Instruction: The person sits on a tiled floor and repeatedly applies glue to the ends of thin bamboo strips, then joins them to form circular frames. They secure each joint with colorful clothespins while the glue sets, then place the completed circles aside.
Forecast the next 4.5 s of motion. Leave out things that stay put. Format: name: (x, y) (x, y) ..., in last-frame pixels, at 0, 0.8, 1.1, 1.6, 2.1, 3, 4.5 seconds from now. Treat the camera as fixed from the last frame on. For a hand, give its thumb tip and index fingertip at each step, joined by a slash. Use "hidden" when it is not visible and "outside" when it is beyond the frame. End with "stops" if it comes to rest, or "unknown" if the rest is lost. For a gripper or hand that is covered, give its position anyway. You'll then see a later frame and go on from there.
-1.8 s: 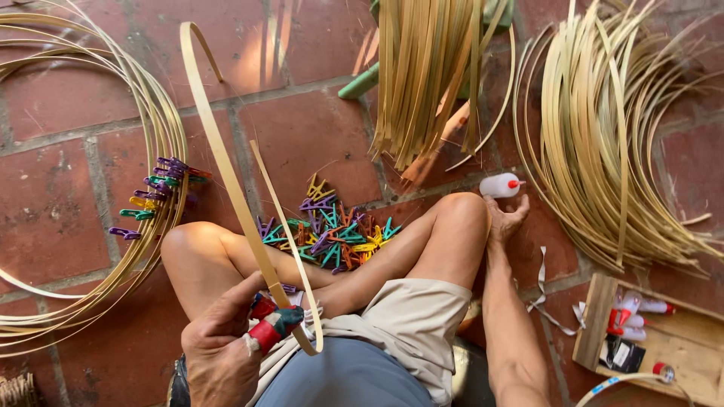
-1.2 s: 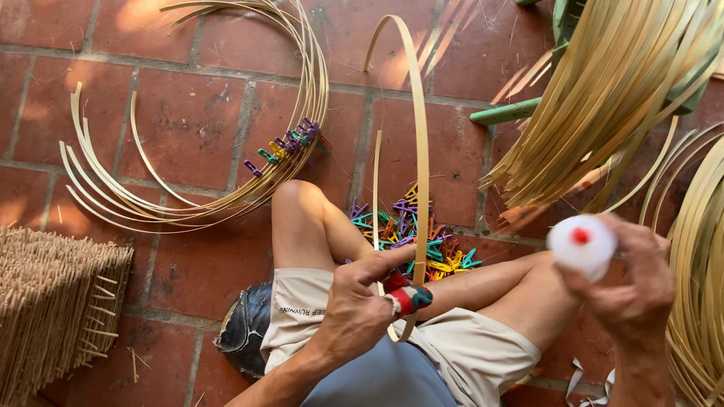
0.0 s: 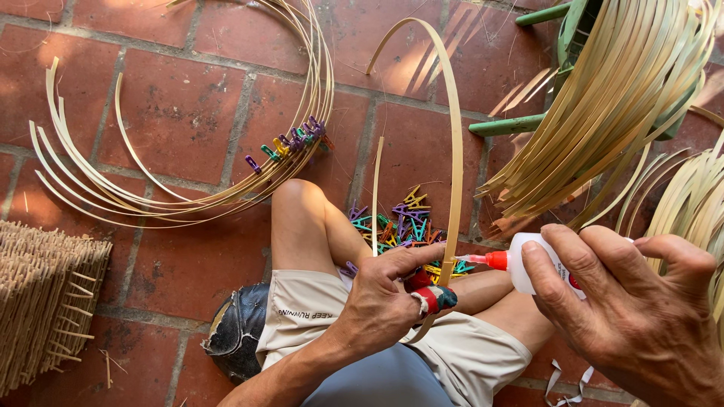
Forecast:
white glue bottle with red nozzle: (541, 265) (603, 221) (581, 271) stops
joined pair of bamboo strips: (455, 215) (436, 203) (413, 214) (421, 222) (419, 220) (436, 239) (435, 235)
orange clothespin: hidden hidden hidden hidden (461, 250) (454, 292) (450, 295)
left hand: (448, 299)/(449, 246) (429, 275)/(433, 232) (408, 286)/(407, 248) (417, 296)/(416, 260) (413, 299)/(414, 262) (421, 319)/(430, 277) (417, 324)/(421, 304)
right hand: (549, 285)/(532, 241) (584, 231)/(631, 204) (576, 265)/(605, 262) (470, 258)/(481, 247) (475, 260)/(479, 239) (475, 310)/(483, 293) (470, 196)/(478, 194)

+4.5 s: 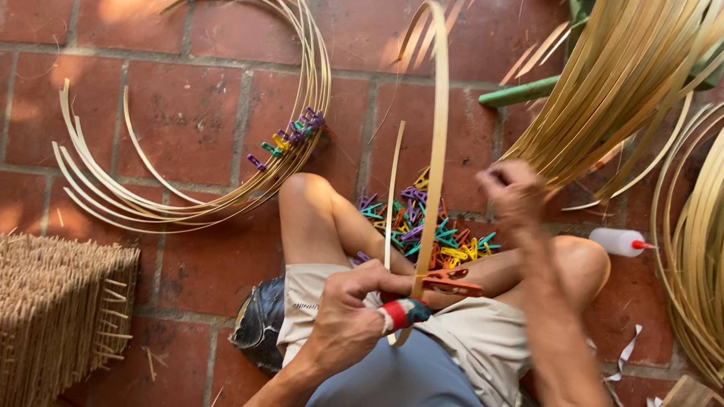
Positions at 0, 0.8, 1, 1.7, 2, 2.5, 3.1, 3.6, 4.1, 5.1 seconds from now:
joined pair of bamboo strips: (431, 220) (443, 181) (343, 182) (68, 165) (269, 138) hidden hidden hidden hidden hidden
thin bamboo strip: hidden hidden hidden hidden hidden hidden (669, 119) (367, 72) (439, 237) (413, 158)
thin bamboo strip: hidden hidden hidden hidden hidden hidden hidden hidden (682, 109) outside
orange clothespin: (450, 283) (393, 250) (378, 240) (158, 63) hidden hidden hidden hidden hidden hidden
purple clothespin: hidden (350, 299) (274, 238) (104, 53) (236, 158) (264, 149) stops
left hand: (417, 315)/(421, 294) (392, 325)/(405, 315) (326, 268)/(332, 240) (129, 84)/(149, 76) (239, 171)/(245, 169) (257, 162)/(264, 151) (263, 198)/(264, 172) outside (263, 110)/outside (389, 219)/(391, 186)
right hand: (478, 172)/(487, 169) (375, 309)/(363, 266) (453, 206)/(445, 126) (499, 230)/(502, 222) (496, 232)/(501, 224) (494, 232)/(498, 222) (648, 144)/(650, 146) (459, 262)/(458, 258) (620, 149)/(620, 141) (464, 28)/(462, 26)

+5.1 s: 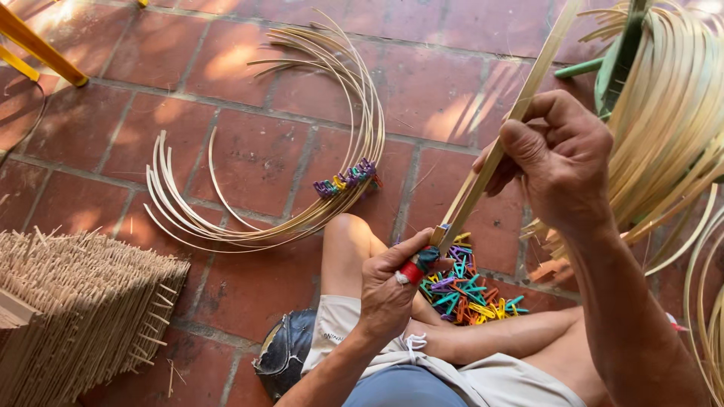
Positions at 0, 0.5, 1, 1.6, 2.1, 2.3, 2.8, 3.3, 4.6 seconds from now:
white glue bottle with red nozzle: (647, 329) (647, 329) (647, 329) (647, 329) (647, 329) (647, 329) (647, 329) (647, 329) (573, 305)
thin bamboo strip: (455, 209) (400, 268) (372, 226) (395, 269) (401, 263) (426, 200) (447, 348) (466, 349) (412, 255)
thin bamboo strip: (523, 102) (416, 70) (382, 17) (441, 91) (464, 82) (487, 96) (498, 161) (489, 181) (486, 162)
left hand: (429, 257)/(434, 230) (378, 237)/(382, 211) (358, 201)/(362, 176) (388, 217)/(395, 193) (404, 233)/(409, 210) (419, 240)/(424, 216) (461, 314)/(474, 273) (453, 339)/(458, 296) (468, 311)/(473, 265)
right hand: (508, 119)/(506, 118) (406, 88)/(410, 93) (378, 26)/(377, 31) (416, 148)/(418, 159) (428, 182)/(427, 169) (437, 209)/(435, 167) (476, 290)/(468, 242) (683, 375)/(695, 375) (569, 330)/(564, 270)

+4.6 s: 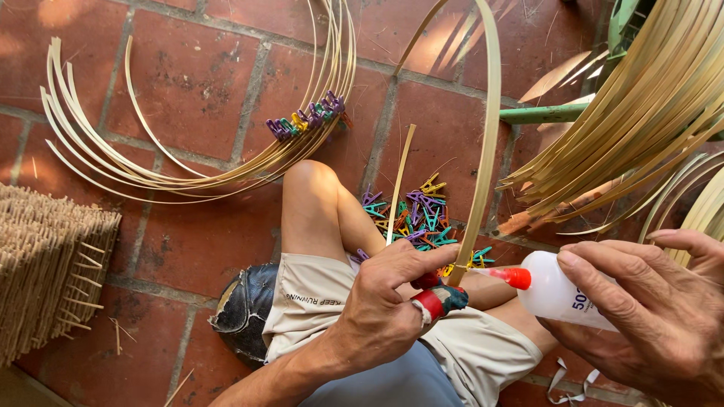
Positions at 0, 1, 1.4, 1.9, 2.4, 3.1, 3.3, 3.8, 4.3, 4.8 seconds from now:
white glue bottle with red nozzle: (566, 291) (576, 289) (646, 258) (599, 287) stops
thin bamboo strip: (391, 232) (380, 235) (400, 282) (435, 335) (402, 337) (397, 270) (397, 269) (408, 281) (405, 346) (394, 270)
thin bamboo strip: (492, 119) (496, 112) (486, 110) (480, 128) (480, 110) (491, 135) (503, 137) (485, 149) (463, 123) (507, 116)
teal clothespin: hidden hidden hidden hidden (458, 240) (465, 321) (467, 319) (457, 318) (447, 300) (464, 317)
teal clothespin: hidden hidden hidden hidden hidden hidden hidden hidden (426, 210) (448, 246)
left hand: (452, 298)/(463, 247) (446, 301)/(460, 250) (441, 292)/(448, 244) (441, 310)/(444, 270) (431, 306)/(435, 270) (427, 335)/(439, 292) (429, 338)/(443, 299) (415, 334)/(430, 295) (413, 321)/(420, 282) (421, 330)/(429, 313)
right hand: (554, 313)/(564, 256) (568, 313)/(589, 250) (635, 265)/(673, 263) (570, 293)/(588, 290) (460, 257)/(462, 241) (489, 351)/(457, 303) (489, 344)/(459, 301) (493, 255)/(483, 238) (419, 221)/(427, 217) (490, 278)/(460, 225)

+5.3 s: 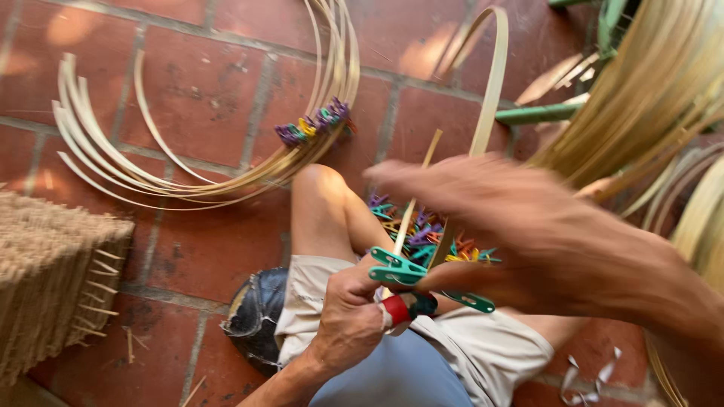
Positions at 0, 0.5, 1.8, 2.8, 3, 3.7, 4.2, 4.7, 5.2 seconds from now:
thin bamboo strip: hidden hidden (698, 75) (442, 201) (498, 222) (485, 228) (468, 178) (388, 216) (397, 246)
thin greenish bamboo strip: hidden hidden hidden hidden (686, 148) outside (585, 13) outside outside
teal clothespin: (397, 268) hidden (275, 150) stops
right hand: (437, 293)/(395, 174) (509, 235)/(514, 222) (666, 110)/(659, 124) (618, 191)/(612, 182) (615, 181)/(616, 176) (703, 152)/(703, 144) (557, 79)/(554, 66) (417, 18)/(418, 6) (416, 125)/(422, 114)

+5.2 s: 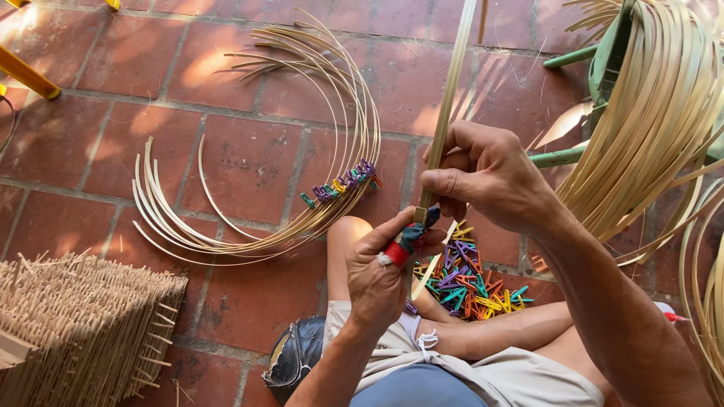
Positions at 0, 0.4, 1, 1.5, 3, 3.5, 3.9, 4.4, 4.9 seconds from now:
white glue bottle with red nozzle: (664, 313) (664, 313) (664, 313) (664, 313) (664, 313) (664, 313) (679, 308) (675, 343) (682, 332)
thin bamboo strip: (424, 280) (424, 280) hidden hidden (525, 288) (517, 344) (508, 273) (498, 288) (475, 282)
thin greenish bamboo strip: (455, 74) (471, 84) (529, 92) (542, 100) (585, 202) (503, 182) (543, 185) (570, 186) (570, 182)
left hand: (409, 238)/(414, 212) (424, 245)/(428, 220) (449, 261)/(458, 226) (451, 274)/(463, 236) (548, 368)/(566, 325) (488, 349)/(484, 305) (538, 336)/(530, 293) (562, 357)/(560, 302) (561, 351)/(561, 294)
right hand: (430, 175)/(434, 166) (444, 189)/(440, 170) (482, 210)/(487, 170) (493, 220)/(501, 188) (578, 349)/(587, 355) (672, 349)/(701, 358) (666, 296)/(707, 300) (650, 357)/(692, 312) (666, 355)/(664, 301)

